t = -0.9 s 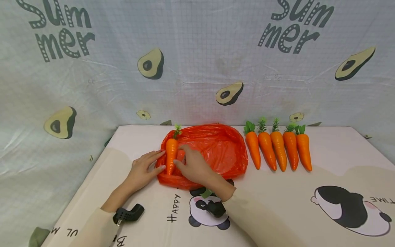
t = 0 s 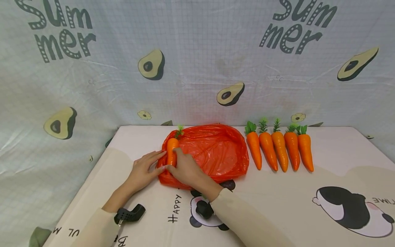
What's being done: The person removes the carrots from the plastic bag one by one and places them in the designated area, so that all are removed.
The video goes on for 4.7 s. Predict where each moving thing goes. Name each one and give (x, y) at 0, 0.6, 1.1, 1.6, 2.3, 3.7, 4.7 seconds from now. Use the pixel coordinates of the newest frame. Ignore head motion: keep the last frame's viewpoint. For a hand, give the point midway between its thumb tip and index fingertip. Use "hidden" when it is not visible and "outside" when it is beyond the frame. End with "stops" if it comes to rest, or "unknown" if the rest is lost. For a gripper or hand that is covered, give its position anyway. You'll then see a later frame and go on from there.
orange toy carrot: (172, 153) (173, 152) (175, 151) (177, 150) (179, 149) (222, 135) (268, 128)
right hand: (168, 158) (169, 158) (169, 160) (173, 159) (178, 157) (223, 145) (269, 137)

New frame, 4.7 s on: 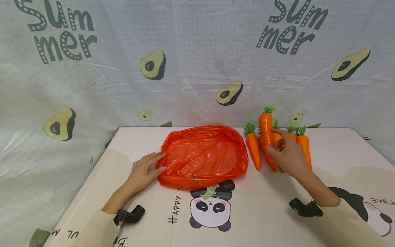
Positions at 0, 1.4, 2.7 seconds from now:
orange toy carrot: (267, 130) (316, 141) (318, 152)
right hand: (268, 140) (317, 147) (320, 158)

